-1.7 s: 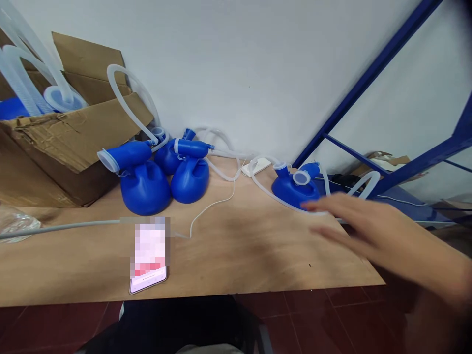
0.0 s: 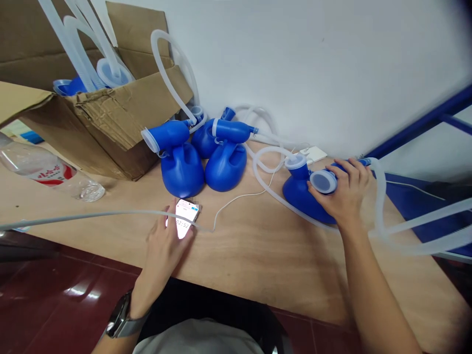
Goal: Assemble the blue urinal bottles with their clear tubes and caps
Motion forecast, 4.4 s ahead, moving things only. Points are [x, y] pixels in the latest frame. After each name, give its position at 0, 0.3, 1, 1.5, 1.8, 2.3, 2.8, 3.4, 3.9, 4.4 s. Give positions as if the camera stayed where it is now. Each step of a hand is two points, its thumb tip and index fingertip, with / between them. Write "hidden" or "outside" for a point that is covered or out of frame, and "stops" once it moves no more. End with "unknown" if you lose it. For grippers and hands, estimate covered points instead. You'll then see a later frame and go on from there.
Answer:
smartphone: [181, 220] [161, 220] [133, 206] stops
blue funnel receiver with handle: [338, 174] [341, 176] [333, 173] [324, 185] [273, 196] [257, 209] [259, 212] [254, 217] stops
clear corrugated tube: [435, 244] [452, 231] outside outside outside [415, 273] [413, 275] [425, 274] [416, 274] [447, 280]
clear cap with tethered ring: [323, 181] [326, 183] [319, 176] [310, 184] [258, 194] [242, 204] [244, 207] [239, 215] [241, 212] [241, 211]
left hand: [187, 224]/[170, 199] [169, 219]/[148, 203] [178, 233]/[181, 217] [310, 214]/[313, 174] [269, 202]/[266, 180] [250, 212]/[245, 197] [255, 220]/[245, 201] [249, 226]/[240, 209] [253, 225]/[240, 204] [259, 223]/[242, 203]
right hand: [312, 182]/[327, 169] [313, 185]/[333, 170] [320, 180]/[325, 159] [304, 194]/[322, 162] [260, 207]/[267, 181] [246, 217]/[252, 195] [249, 218]/[255, 200] [245, 230]/[246, 204] [247, 225]/[251, 203] [245, 226]/[251, 202]

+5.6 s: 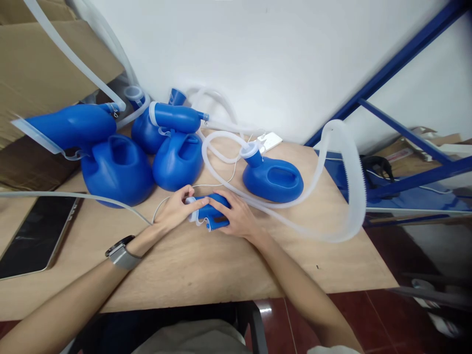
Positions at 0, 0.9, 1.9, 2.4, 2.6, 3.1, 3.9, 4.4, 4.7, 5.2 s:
blue funnel receiver with handle: [212, 210] [212, 210] [224, 193] [230, 189] [225, 191] [225, 196] [236, 194] [227, 194] [226, 201] [242, 192]
clear corrugated tube: [357, 202] [360, 199] [368, 201] [366, 214] [372, 197] [354, 198] [365, 218] [360, 231] [362, 235] [373, 223]
clear cap with tethered ring: [192, 208] [192, 209] [190, 202] [191, 204] [192, 204] [194, 211] [178, 203] [191, 209] [196, 207] [195, 196]
left hand: [208, 198]/[189, 199] [211, 210]/[194, 200] [208, 204]/[185, 199] [204, 207]/[194, 205] [201, 206]/[191, 210] [204, 210]/[199, 208] [192, 206]/[183, 202] [205, 207]/[201, 196] [216, 211]/[207, 209] [205, 203]/[194, 210]
right hand: [210, 224]/[205, 199] [214, 217]/[203, 201] [227, 203]/[224, 184] [222, 206]/[232, 180] [215, 219]/[230, 181] [225, 206]/[226, 182] [239, 200]/[242, 182] [224, 209]/[232, 186] [226, 212]/[225, 193] [240, 203]/[247, 184]

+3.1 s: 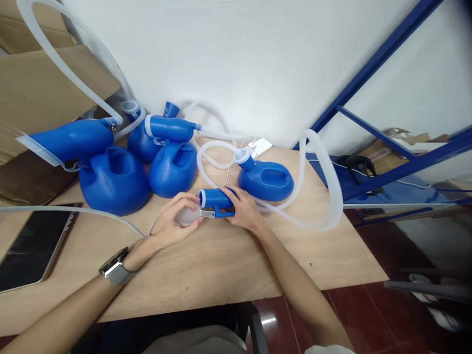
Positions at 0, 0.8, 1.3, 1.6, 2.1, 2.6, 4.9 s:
blue funnel receiver with handle: [219, 200] [230, 198] [221, 198] [220, 204] [235, 195] [223, 203] [207, 201]
clear corrugated tube: [335, 195] [346, 212] [345, 227] [348, 231] [352, 216] [346, 220] [349, 154]
clear cap with tethered ring: [189, 214] [174, 208] [186, 212] [191, 210] [189, 201] [190, 209] hidden
left hand: [199, 214]/[194, 212] [187, 210]/[179, 207] [199, 211]/[196, 200] [210, 213]/[201, 212] [199, 207]/[190, 215] [210, 213]/[201, 195] [193, 194]/[186, 205]
right hand: [220, 210]/[220, 187] [233, 204]/[235, 186] [219, 212]/[225, 190] [220, 216]/[219, 197] [234, 206]/[239, 187] [221, 215]/[234, 193] [227, 199]/[223, 204]

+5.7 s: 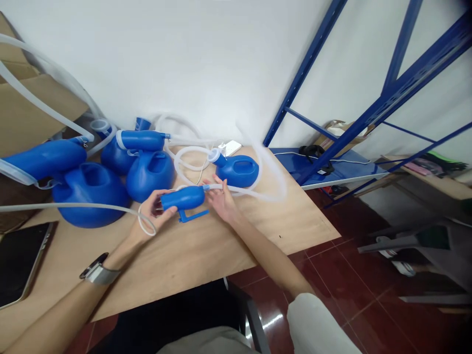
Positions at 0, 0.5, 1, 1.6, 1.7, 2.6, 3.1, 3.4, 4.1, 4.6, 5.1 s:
blue funnel receiver with handle: [184, 200] [190, 213] [183, 216] [209, 206] [209, 207] [213, 225] stops
clear corrugated tube: [280, 179] [274, 198] [327, 213] [294, 179] [311, 177] [311, 177] [320, 152] [317, 152] [320, 158] [327, 160] [346, 170]
white plastic collar ring: [215, 155] [215, 155] [215, 155] [215, 155] [215, 155] [212, 158] [212, 162] [213, 164] [213, 170] stops
left hand: [177, 206]/[170, 195] [194, 215]/[184, 205] [188, 223]/[176, 211] [209, 207]/[203, 200] [209, 203]/[202, 197] [217, 164]/[209, 152] [217, 165]/[206, 161] [215, 164]/[209, 160] [217, 152]/[215, 163] [193, 140]/[196, 154] [187, 142]/[188, 155]
right hand: [217, 179]/[213, 183] [225, 179]/[224, 186] [267, 176]/[266, 182] [245, 178]/[240, 185] [239, 181]/[235, 190] [222, 159]/[222, 160] [219, 156]/[220, 153] [217, 157]/[220, 151] [218, 162]/[216, 152] [208, 181]/[219, 172] [210, 181]/[219, 172]

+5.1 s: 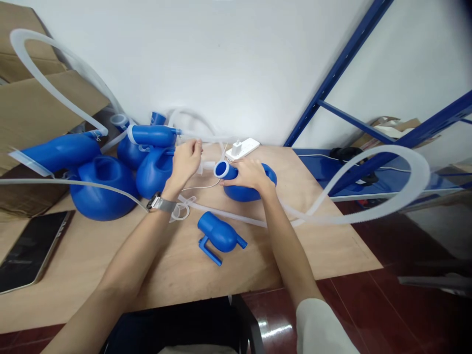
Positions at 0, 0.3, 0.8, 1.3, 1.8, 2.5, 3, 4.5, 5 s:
blue urinal bottle: [249, 182] [249, 183] [250, 183] [249, 182] [253, 181] [264, 175] stops
blue funnel receiver with handle: [220, 232] [220, 232] [220, 232] [220, 232] [220, 232] [220, 232] [211, 234] [189, 214] [190, 212]
clear corrugated tube: [413, 187] [312, 169] [296, 173] stops
white plastic collar ring: [221, 169] [222, 170] [225, 173] [217, 170] [179, 201] [187, 211] [175, 203] [167, 210] [164, 206]
left hand: [198, 139]/[199, 152] [213, 155]/[216, 154] [232, 176]/[218, 178] [226, 170]/[211, 173] [186, 205]/[177, 208] [190, 215]/[191, 213] [180, 209]/[179, 204] [180, 209]/[181, 193] [179, 207]/[173, 199]
right hand: [220, 183]/[232, 173] [221, 184]/[232, 174] [222, 182]/[233, 174] [222, 183]/[233, 173] [234, 178]/[238, 150] [243, 205]/[243, 196] [205, 260]/[199, 215] [187, 226]/[190, 204] [191, 214]/[195, 203]

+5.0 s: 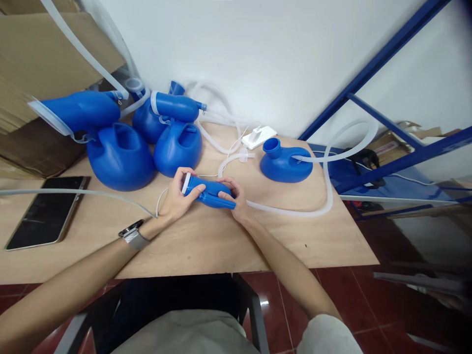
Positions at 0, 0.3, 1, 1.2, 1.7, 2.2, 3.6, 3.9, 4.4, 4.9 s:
blue funnel receiver with handle: [211, 192] [210, 192] [211, 192] [211, 193] [214, 194] [222, 188] [225, 181] [231, 175] stops
clear cap with tethered ring: hidden hidden hidden hidden hidden hidden [202, 202] [202, 199] [196, 196] [198, 185]
white plastic collar ring: [187, 183] [187, 184] [188, 185] [189, 186] [192, 188] [201, 184] [208, 172] [219, 163] stops
left hand: [204, 185]/[195, 177] [203, 185]/[197, 176] [205, 185]/[202, 175] [205, 184]/[202, 174] [206, 191]/[207, 170] [198, 183]/[200, 160] [206, 195]/[202, 162] [204, 209]/[206, 174] [197, 192]/[205, 183] [190, 176]/[201, 182]
right hand: [215, 194]/[215, 184] [214, 193]/[216, 184] [216, 192]/[217, 185] [216, 193]/[217, 185] [216, 194]/[217, 186] [223, 185]/[221, 180] [236, 174]/[229, 171] [242, 170]/[234, 169] stops

